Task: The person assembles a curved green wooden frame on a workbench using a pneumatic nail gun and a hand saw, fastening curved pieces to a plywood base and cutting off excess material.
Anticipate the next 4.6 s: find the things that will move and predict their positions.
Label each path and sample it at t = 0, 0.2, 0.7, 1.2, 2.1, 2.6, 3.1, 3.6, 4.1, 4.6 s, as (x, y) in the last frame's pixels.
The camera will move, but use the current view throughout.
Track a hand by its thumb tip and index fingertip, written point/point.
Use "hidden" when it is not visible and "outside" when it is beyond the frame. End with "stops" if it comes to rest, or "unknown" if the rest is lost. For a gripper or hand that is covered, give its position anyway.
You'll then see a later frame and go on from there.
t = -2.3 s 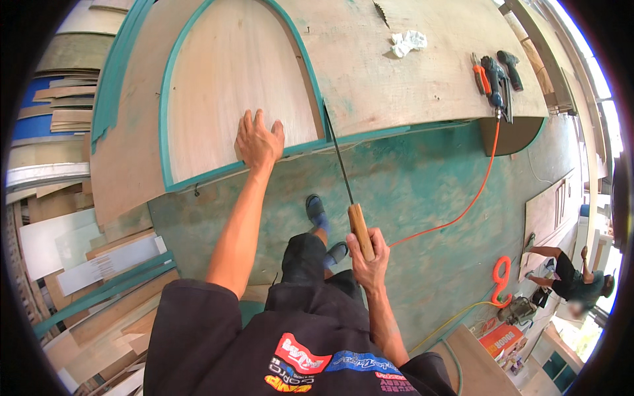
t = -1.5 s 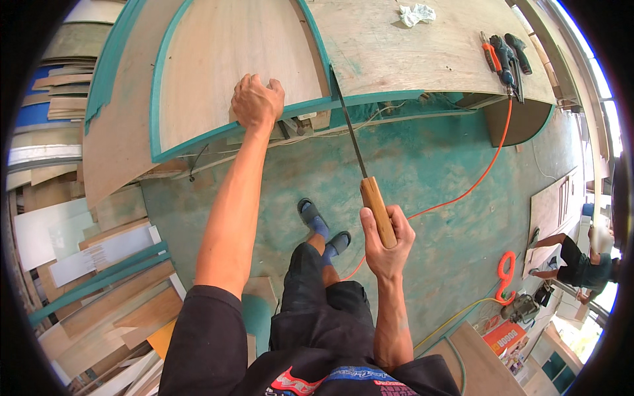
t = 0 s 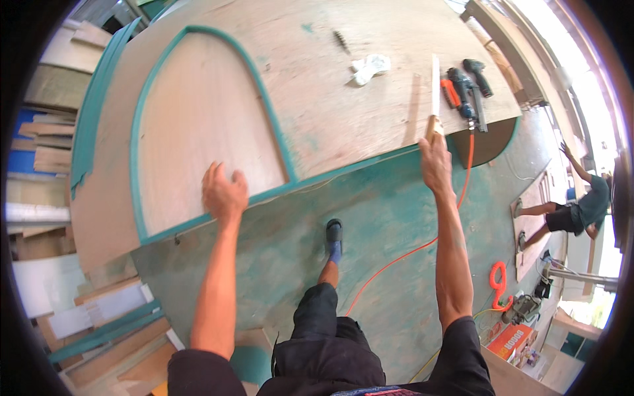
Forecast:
hand saw with wooden handle: (436, 104) (423, 82) (425, 104) stops
blue pneumatic nail gun: (466, 95) (466, 95) (460, 96) (496, 166) (309, 255) (301, 246) (299, 241) (301, 243) stops
arched plywood panel with green frame: (208, 134) (210, 131) (195, 132) (201, 125) (209, 150) stops
left hand: (233, 173)/(219, 166) (228, 181)/(217, 171) (224, 188)/(209, 179) (226, 182)/(215, 176) (260, 227)/(261, 203) (242, 256)/(238, 226) (239, 247)/(234, 222) (238, 246)/(234, 224) (237, 245)/(234, 225) (240, 250)/(236, 229)
right hand: (421, 137)/(426, 138) (411, 109)/(421, 108) (449, 100)/(458, 102) (483, 169)/(483, 170) (320, 252)/(305, 245) (312, 244)/(298, 238) (305, 242)/(293, 236) stops

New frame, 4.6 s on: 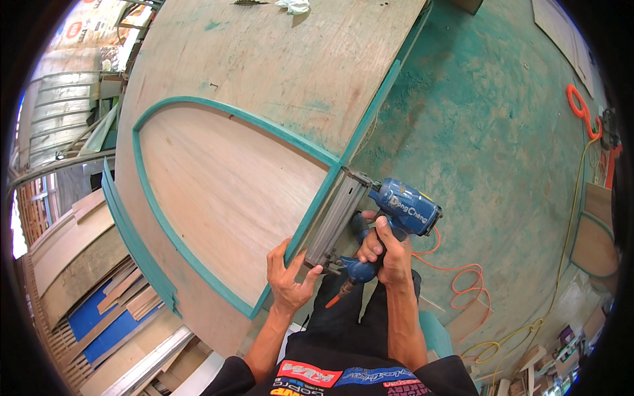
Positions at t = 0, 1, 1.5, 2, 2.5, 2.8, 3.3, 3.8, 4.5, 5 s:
hand saw with wooden handle: outside outside outside outside outside outside outside outside (405, 75) (387, 171)
blue pneumatic nail gun: (374, 222) (373, 224) (453, 222) (512, 202) outside outside outside stops
arched plywood panel with green frame: (231, 194) (231, 197) (230, 192) (237, 192) (233, 188) (227, 176) (221, 193) (221, 193) (221, 193) (215, 189)
left hand: (322, 266)/(305, 248) (323, 266)/(305, 248) (305, 263)/(299, 253) (278, 243)/(287, 252) (278, 249)/(284, 259) (281, 239)/(280, 240) (340, 180)/(328, 177) (275, 199)/(276, 208) (288, 201)/(260, 200) (322, 188)/(271, 185)
right hand: (381, 217)/(366, 215) (380, 216)/(365, 217) (468, 216)/(451, 217) (515, 194)/(512, 196) outside outside outside outside (470, 125)/(455, 96) (430, 247)/(428, 209)

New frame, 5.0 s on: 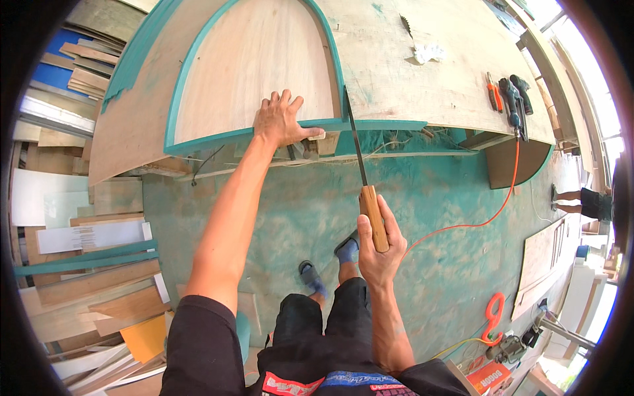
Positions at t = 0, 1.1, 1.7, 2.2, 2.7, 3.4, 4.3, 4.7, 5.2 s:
hand saw with wooden handle: (363, 173) (360, 164) (359, 160) (355, 156) (355, 189) (352, 155) (352, 184) (351, 158) (354, 199)
left hand: (323, 138)/(297, 104) (321, 138)/(312, 98) (320, 137)/(312, 97) (317, 136)/(311, 97) (316, 137)/(307, 98) (318, 139)/(310, 98) (314, 140)/(305, 100) (317, 137)/(308, 98) (317, 135)/(307, 94)
right hand: (363, 217)/(381, 196) (362, 201)/(377, 183) (361, 198)/(375, 179) (355, 194)/(369, 176) (357, 225)/(373, 203) (351, 190)/(365, 170) (351, 213)/(366, 193) (349, 201)/(364, 181) (353, 230)/(369, 208)

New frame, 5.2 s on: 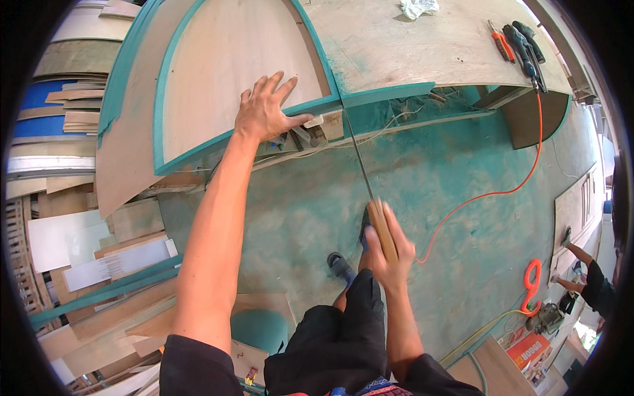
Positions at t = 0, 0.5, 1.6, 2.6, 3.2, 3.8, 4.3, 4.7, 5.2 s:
hand saw with wooden handle: (368, 186) (367, 188) (355, 140) (365, 194) (367, 194) (352, 144) (352, 156) (352, 158) (349, 148)
left hand: (313, 121)/(293, 78) (314, 122)/(294, 81) (312, 120)/(294, 80) (310, 121)/(292, 83) (311, 123)/(292, 83) (312, 117)/(295, 78) (312, 116)/(291, 77) (356, 100)/(348, 94) (358, 99)/(349, 94)
right hand: (369, 224)/(384, 196) (369, 224)/(383, 199) (354, 183)/(368, 157) (365, 229)/(378, 204) (367, 232)/(380, 208) (348, 180)/(362, 157) (350, 190)/(364, 166) (349, 192)/(367, 165) (345, 189)/(361, 163)

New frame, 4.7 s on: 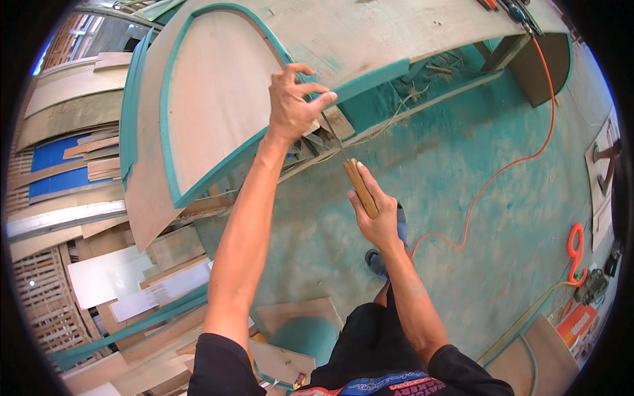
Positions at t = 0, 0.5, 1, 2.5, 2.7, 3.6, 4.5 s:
hand saw with wooden handle: (345, 156) (341, 147) (345, 164) (377, 136) (380, 141) (426, 140) (331, 144)
short green strip offcut: (371, 79) (371, 79) (371, 79) (257, 58) (261, 61) (270, 60) (273, 64)
left hand: (334, 97)/(325, 93) (334, 96)/(326, 93) (331, 96)/(322, 95) (234, 92)/(249, 99) (246, 93)/(249, 99) (272, 84)/(266, 90) (315, 87)/(290, 114)
right hand: (350, 192)/(361, 161) (347, 189)/(356, 159) (353, 204)/(363, 175) (406, 203)/(413, 176) (419, 207)/(420, 186) (502, 196)/(464, 181) (350, 192)/(354, 171)

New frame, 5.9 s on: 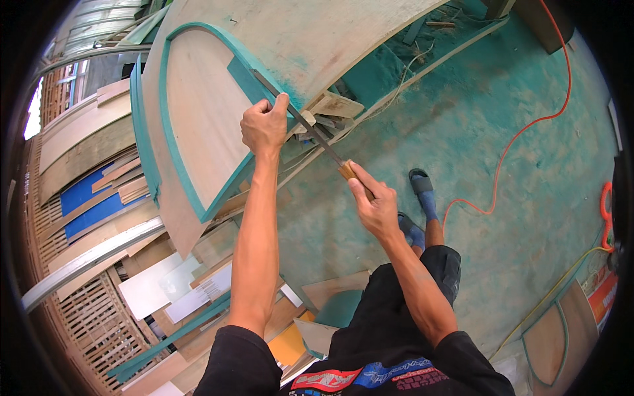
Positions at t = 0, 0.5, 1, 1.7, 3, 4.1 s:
hand saw with wooden handle: (323, 143) (324, 146) (408, 157) (509, 108) outside outside
arched plywood panel with green frame: (216, 111) (214, 111) (213, 111) (199, 115) (196, 121) (230, 101)
left hand: (284, 96)/(269, 124) (283, 96)/(270, 125) (297, 107)/(281, 119) (254, 185)/(248, 182) (216, 203)/(224, 211) (215, 212)/(222, 218)
right hand: (351, 182)/(352, 165) (354, 185)/(355, 169) (441, 213)/(440, 197) (527, 163)/(522, 143) (373, 33)/(381, 9) outside

